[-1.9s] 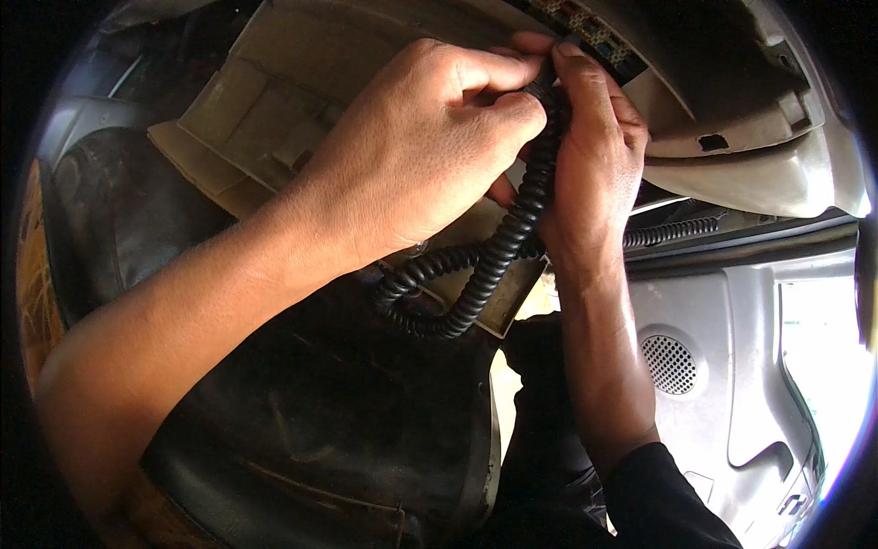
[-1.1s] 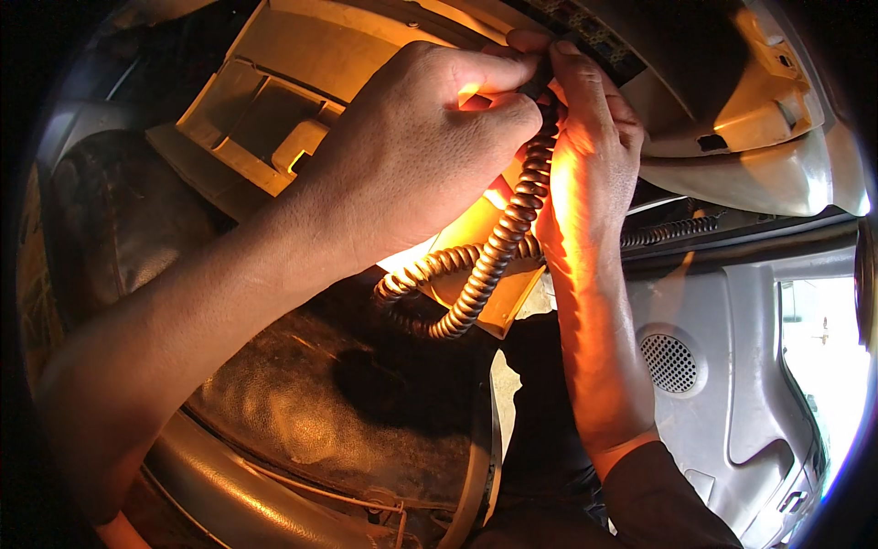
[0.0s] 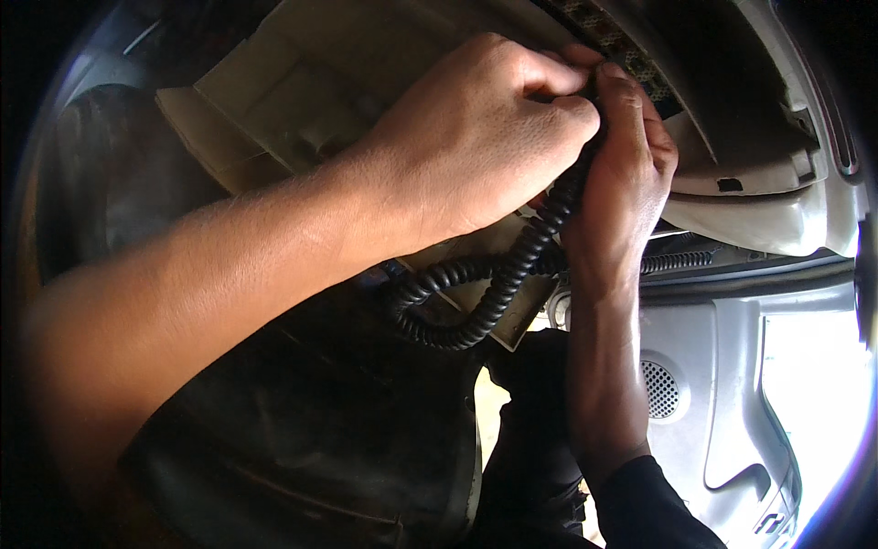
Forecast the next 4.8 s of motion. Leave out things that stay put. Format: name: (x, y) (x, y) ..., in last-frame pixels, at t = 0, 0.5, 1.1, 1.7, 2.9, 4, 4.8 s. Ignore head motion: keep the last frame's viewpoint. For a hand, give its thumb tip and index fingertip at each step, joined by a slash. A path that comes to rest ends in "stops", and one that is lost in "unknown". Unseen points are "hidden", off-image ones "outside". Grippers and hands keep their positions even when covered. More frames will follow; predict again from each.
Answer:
test light with bulb and black coiled cord: (539, 232) (540, 229) (541, 230) (581, 237) (556, 232) (529, 235) (533, 231)
left hand: (587, 122)/(584, 103) (585, 118)/(581, 83) (589, 117)/(583, 88) (611, 111)/(593, 95) (609, 96)/(576, 141) (603, 90)/(594, 107) (612, 78)/(592, 109)
right hand: (619, 70)/(577, 55) (613, 72)/(573, 54) (622, 68)/(579, 48) (630, 70)/(576, 48) (628, 64)/(577, 45) (629, 57)/(579, 25) (632, 70)/(585, 42)

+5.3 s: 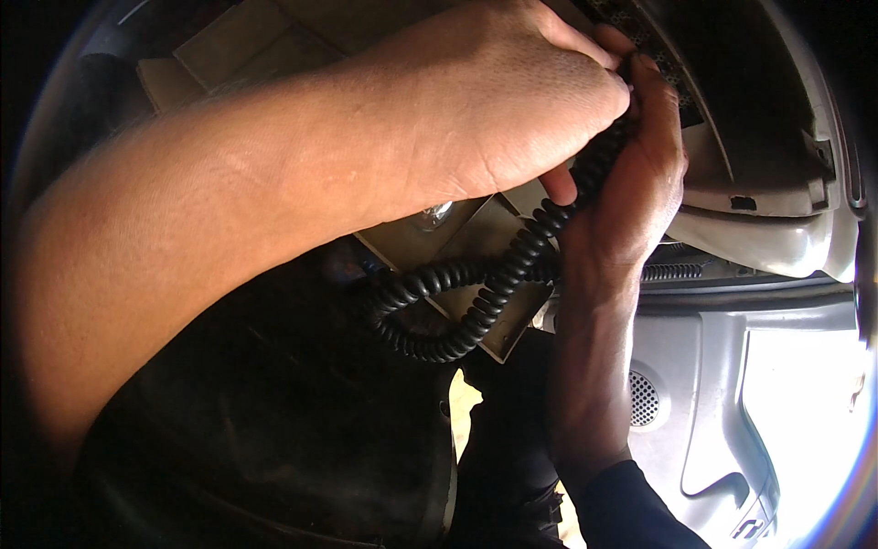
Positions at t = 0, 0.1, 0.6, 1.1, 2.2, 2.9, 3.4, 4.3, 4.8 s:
test light with bulb and black coiled cord: (532, 239) (518, 241) (542, 236) (515, 237) (508, 241) (511, 235) (511, 243) (506, 238) (523, 238)
left hand: (649, 83)/(625, 95) (644, 87)/(598, 86) (660, 76)/(629, 111) (652, 69)/(615, 106) (621, 58)/(596, 121) (638, 65)/(598, 122) (627, 78)/(597, 124) (644, 64)/(613, 103) (633, 67)/(603, 137)
right hand: (658, 74)/(608, 35) (646, 66)/(591, 27) (663, 84)/(618, 45) (638, 48)/(588, 28) (642, 30)/(576, 2) (631, 42)/(586, 20) (674, 75)/outside (632, 43)/(577, 13) (648, 32)/(596, 14)

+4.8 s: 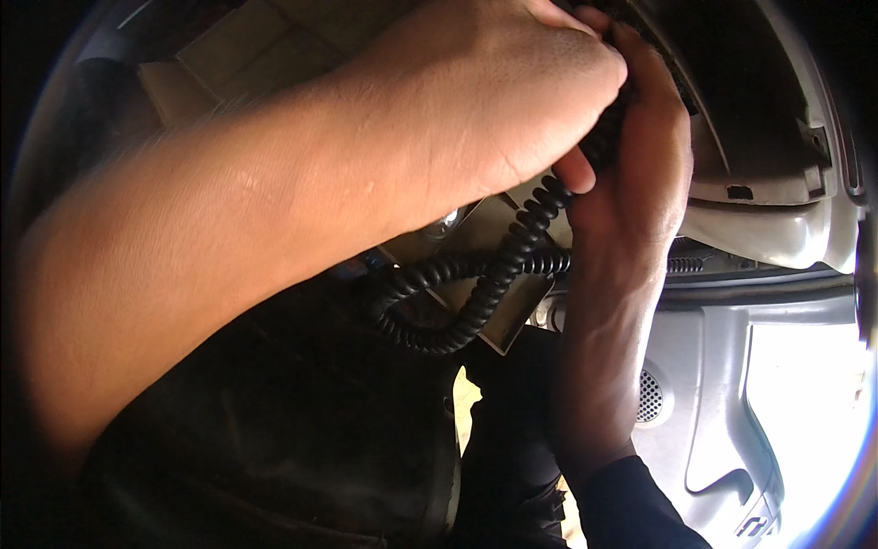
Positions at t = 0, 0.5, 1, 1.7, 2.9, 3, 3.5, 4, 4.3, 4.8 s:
test light with bulb and black coiled cord: (528, 229) (522, 227) (525, 226) (526, 225) (520, 226) (523, 225) (526, 225) (534, 223) (507, 215) (521, 215)
left hand: (626, 66)/(602, 133) (625, 64)/(606, 101) (617, 57)/(606, 105) (616, 74)/(603, 95) (620, 63)/(609, 103) (626, 38)/(631, 108) (639, 57)/(626, 124) (667, 80)/(626, 128) (603, 73)/(575, 112) (609, 64)/(583, 74)
right hand: (644, 35)/(594, 19) (628, 42)/(589, 23) (642, 33)/(587, 17) (641, 45)/(582, 19) (632, 46)/(589, 26) (638, 46)/(593, 27) (642, 50)/(594, 27) (639, 48)/(590, 27) (630, 70)/(581, 50) (634, 56)/(604, 33)

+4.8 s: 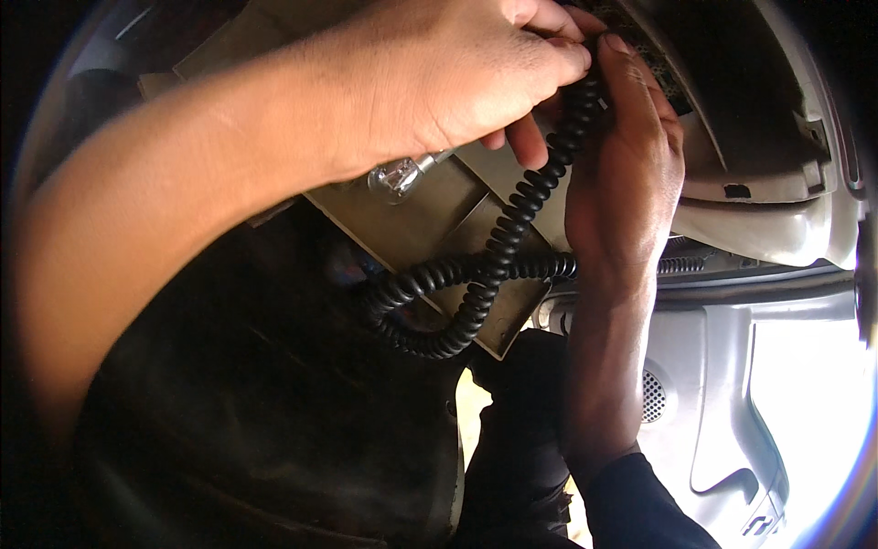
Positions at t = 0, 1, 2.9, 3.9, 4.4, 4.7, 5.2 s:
test light with bulb and black coiled cord: (513, 222) (509, 231) (532, 224) (514, 219) (501, 222) (509, 215) (513, 218)
left hand: (598, 63)/(573, 75) (609, 47)/(585, 104) (622, 37)/(587, 105) (606, 54)/(591, 92) (596, 49)/(578, 90) (597, 50)/(580, 83) (597, 58)/(582, 93)
right hand: (625, 53)/(594, 31) (611, 49)/(569, 24) (628, 60)/(583, 37) (615, 33)/(561, 9) (609, 34)/(556, 13) (599, 43)/(557, 30) (593, 48)/(550, 31)

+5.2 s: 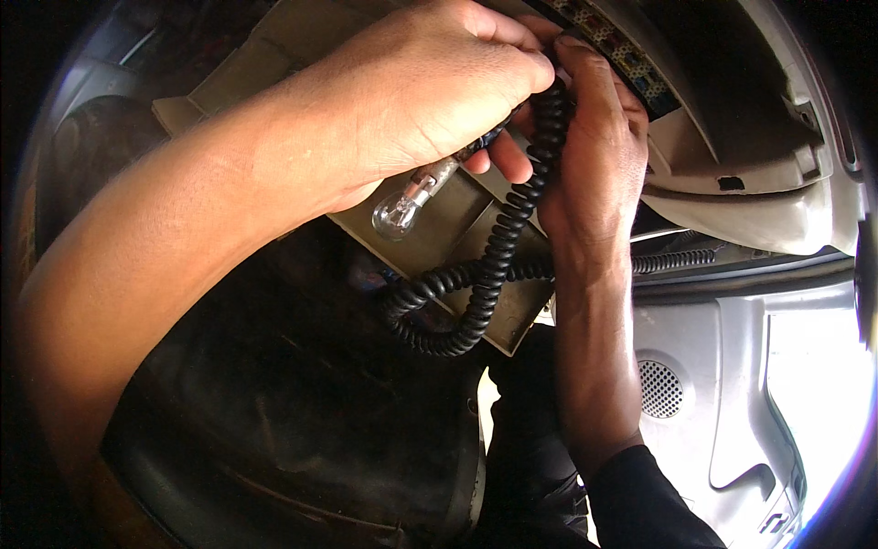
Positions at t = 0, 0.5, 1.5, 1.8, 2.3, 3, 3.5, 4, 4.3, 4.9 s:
test light with bulb and black coiled cord: (510, 222) (508, 224) (506, 226) (511, 222) (513, 222) (510, 224) (508, 227) (505, 227) (495, 221) (491, 239)
left hand: (572, 65)/(567, 98) (562, 63)/(552, 96) (576, 63)/(558, 98) (574, 67)/(556, 96) (570, 67)/(555, 95) (576, 67)/(565, 110) (618, 80)/(588, 121) (557, 82)/(560, 114) (539, 51)/(555, 89) (570, 62)/(585, 97)
right hand: (577, 51)/(535, 38) (582, 49)/(540, 31) (586, 41)/(538, 33) (580, 46)/(531, 38) (588, 53)/(545, 42) (581, 47)/(540, 38) (566, 62)/(519, 41) (591, 54)/(541, 42) (559, 36)/(518, 27) (588, 54)/(547, 34)

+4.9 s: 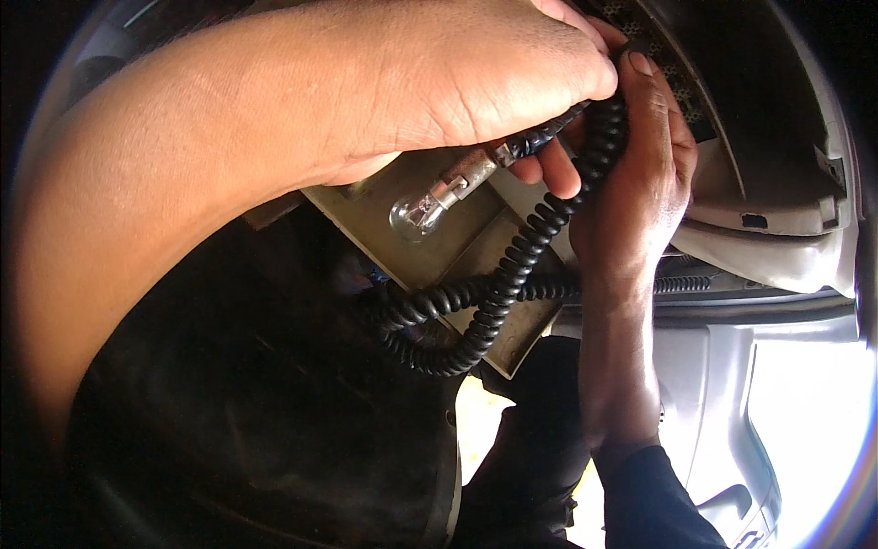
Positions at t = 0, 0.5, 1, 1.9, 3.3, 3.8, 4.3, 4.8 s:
test light with bulb and black coiled cord: (532, 240) (563, 230) (550, 234) (570, 235) (571, 229) (552, 233) (559, 232) (563, 233)
left hand: (657, 84)/(651, 120) (661, 82)/(638, 126) (653, 79)/(623, 125) (671, 70)/(644, 127) (672, 75)/(655, 108) (670, 69)/(656, 115) (666, 69)/(647, 122) (661, 83)/(634, 129)
right hand: (655, 81)/(616, 53) (670, 82)/(627, 47) (667, 75)/(618, 40) (670, 90)/(624, 59) (678, 79)/(636, 42) (660, 83)/(625, 62) (679, 82)/(632, 51) (670, 86)/(625, 59)

